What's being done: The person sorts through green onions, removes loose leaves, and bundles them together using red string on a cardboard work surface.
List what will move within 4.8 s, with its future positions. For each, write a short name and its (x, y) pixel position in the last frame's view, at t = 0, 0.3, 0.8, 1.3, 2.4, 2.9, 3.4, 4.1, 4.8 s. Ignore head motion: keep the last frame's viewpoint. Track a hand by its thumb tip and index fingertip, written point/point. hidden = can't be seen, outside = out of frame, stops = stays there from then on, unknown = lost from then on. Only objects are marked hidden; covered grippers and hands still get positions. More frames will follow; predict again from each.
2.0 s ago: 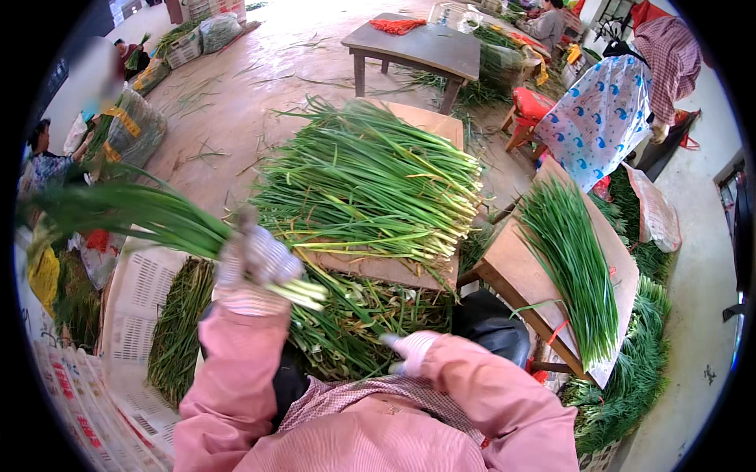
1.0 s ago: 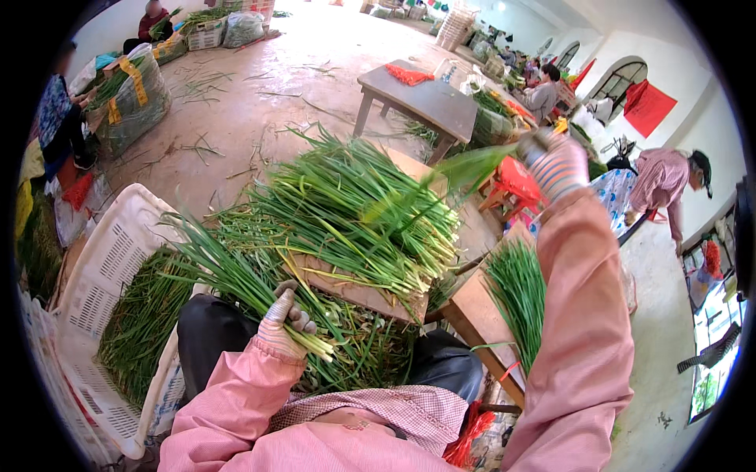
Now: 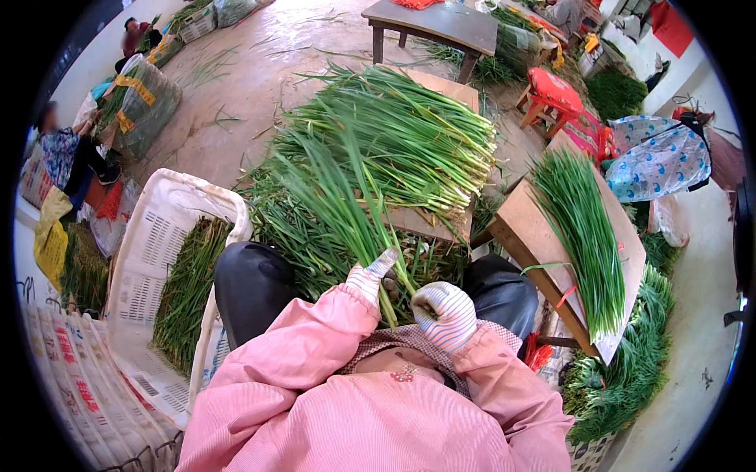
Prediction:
bunch of green onions: (345, 224) (344, 224) (315, 209) (322, 195) (173, 193) (321, 210) (297, 211) (262, 200) (295, 194)
left hand: (394, 250)/(391, 259) (382, 255)/(384, 253) (370, 254)/(362, 242) (363, 239)/(367, 227) (229, 186)/(223, 177) (355, 230)/(363, 219) (333, 226)/(334, 213) (301, 213)/(299, 194) (340, 216)/(342, 197)
right hand: (417, 306)/(418, 300) (410, 276)/(404, 267) (382, 266)/(383, 265) (383, 275)/(376, 276) (401, 296)/(418, 292) (470, 204)/(475, 183) (477, 189)/(480, 180) (447, 186)/(457, 170) (475, 194)/(484, 188)

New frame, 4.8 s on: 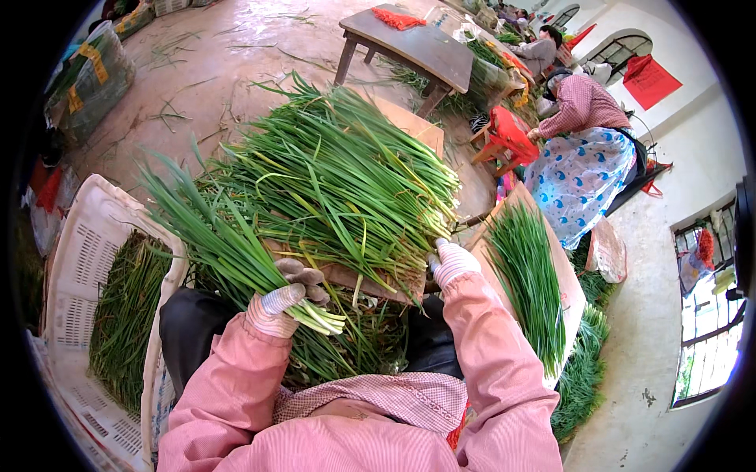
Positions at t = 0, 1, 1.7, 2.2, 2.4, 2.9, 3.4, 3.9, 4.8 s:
bunch of green onions: (242, 260) (236, 257) (212, 259) (282, 278) (255, 266) (266, 266) (239, 265) (168, 266) (220, 264)
left hand: (297, 292)/(297, 266) (299, 281)/(303, 265) (277, 271)/(279, 261) (324, 309)/(333, 287) (300, 293)/(299, 267) (306, 289)/(302, 266) (292, 281)/(288, 256) (186, 254)/(184, 229) (250, 267)/(254, 255)
right hand: (430, 253)/(439, 245) (559, 110)/(561, 89) (379, 293)/(386, 275) (341, 339)/(338, 336) (375, 314)/(371, 311) (403, 257)/(412, 244) (459, 200)/(455, 207) (623, 145)/(609, 141) (410, 267)/(418, 257)

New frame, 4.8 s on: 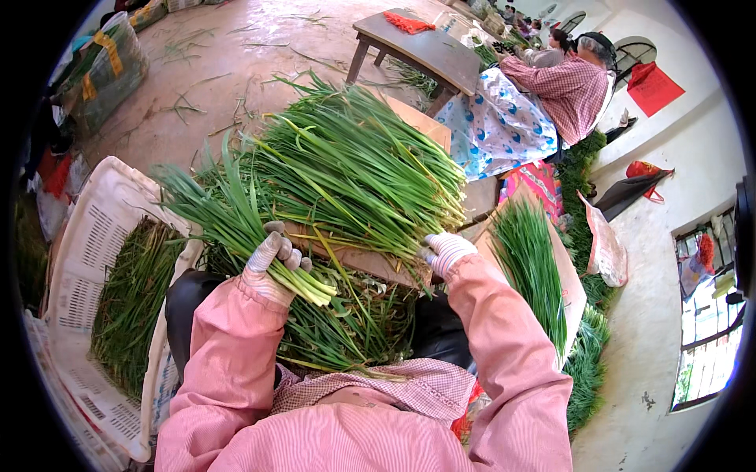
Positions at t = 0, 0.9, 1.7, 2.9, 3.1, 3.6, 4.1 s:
bunch of green onions: (242, 232) (238, 218) (242, 217) (307, 245) (302, 245) (290, 236) (265, 230)
left hand: (272, 236)/(275, 226) (285, 229)/(289, 215) (291, 231)/(294, 219) (328, 277)/(335, 272) (326, 285)/(331, 268) (324, 281)/(324, 270) (301, 255)/(299, 251)
right hand: (420, 253)/(428, 245) (493, 181)/(485, 190) (506, 89)/(505, 103) (348, 346)/(339, 337) (372, 328)/(352, 314) (338, 291)/(331, 277) (347, 296)/(342, 292)

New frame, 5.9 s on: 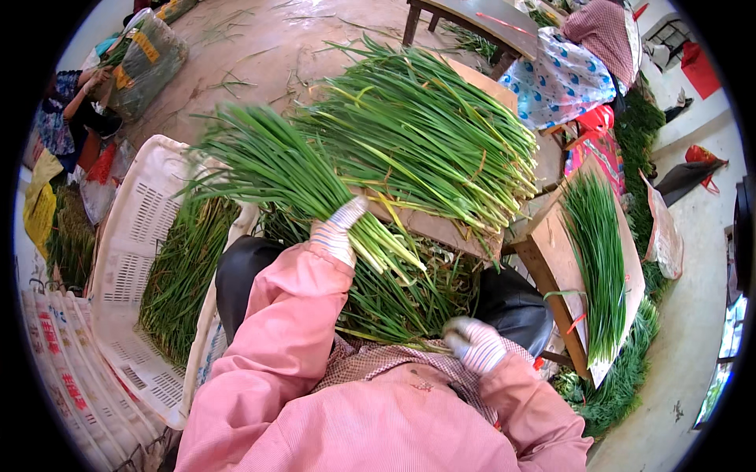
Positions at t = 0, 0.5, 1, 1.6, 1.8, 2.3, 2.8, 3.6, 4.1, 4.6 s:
bunch of green onions: (307, 191) (354, 201) (297, 174) (306, 170) (355, 210) (363, 207) (336, 189) (355, 214) (314, 197) (332, 180)
left hand: (360, 201)/(360, 193) (377, 219)/(388, 225) (371, 208)/(363, 197) (368, 209)/(369, 206) (398, 244)/(396, 242) (402, 250)/(400, 244) (383, 226)/(379, 222) (383, 248)/(388, 245) (358, 229)/(350, 217) (365, 206)/(366, 190)
right hand: (446, 339)/(445, 328) (417, 269)/(415, 272) (464, 240)/(470, 226) (487, 228)/(488, 224) (445, 263)/(441, 259) (406, 262)/(408, 259) (445, 292)/(460, 287) (390, 267)/(393, 262) (390, 277)/(397, 270) (443, 254)/(447, 242)

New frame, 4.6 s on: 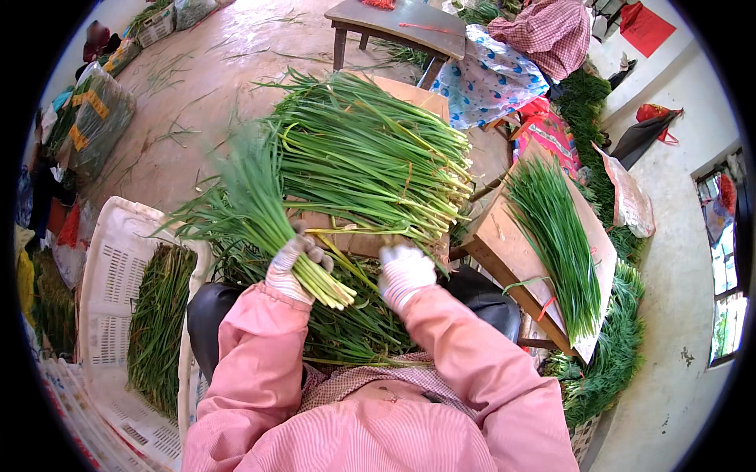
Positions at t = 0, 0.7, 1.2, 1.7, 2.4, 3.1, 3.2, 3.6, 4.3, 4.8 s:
bunch of green onions: (266, 222) (273, 219) (231, 217) (269, 222) (311, 231) (283, 236) (278, 237) (235, 223) (288, 236) (286, 240)
left hand: (300, 241)/(300, 225) (319, 234)/(313, 219) (276, 223)/(272, 207) (303, 241)/(305, 233) (349, 265)/(343, 255) (327, 263)/(318, 251) (324, 261)/(313, 248) (295, 240)/(287, 229) (322, 246)/(325, 246) (318, 263)/(318, 257)
right hand: (391, 271)/(394, 258) (441, 217)/(443, 209) (579, 87)/(576, 118) (447, 173)/(435, 185) (376, 323)/(368, 306) (341, 282)/(343, 280) (341, 281)/(344, 275) (359, 305)/(367, 293) (378, 286)/(372, 292) (338, 315)/(346, 310)

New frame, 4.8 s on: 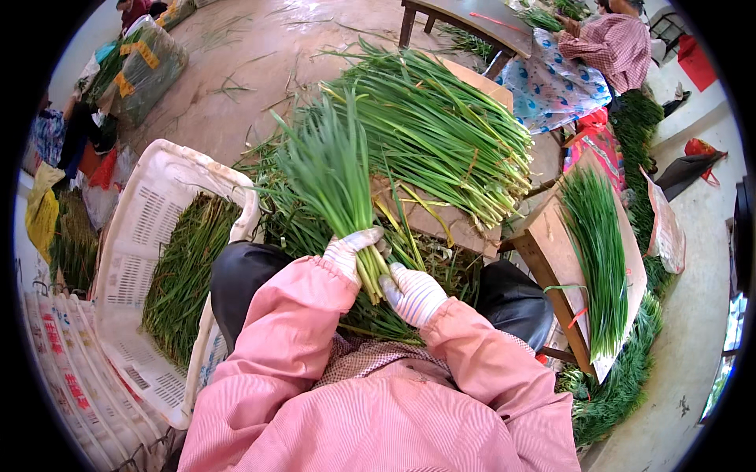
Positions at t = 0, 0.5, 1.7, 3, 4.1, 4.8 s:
bunch of green onions: (343, 201) (429, 199) (599, 162) (413, 201) (451, 184) (484, 319)
left hand: (373, 229)/(372, 224) (456, 290)/(459, 249) (619, 170)/(616, 169) (440, 160)/(438, 155) (491, 261)/(492, 223) (401, 196)/(411, 180)
right hand: (382, 285)/(390, 282) (451, 322)/(452, 239) (610, 248)/(614, 219) (496, 296)/(482, 273) (458, 284)/(472, 236) (551, 413)/(557, 380)

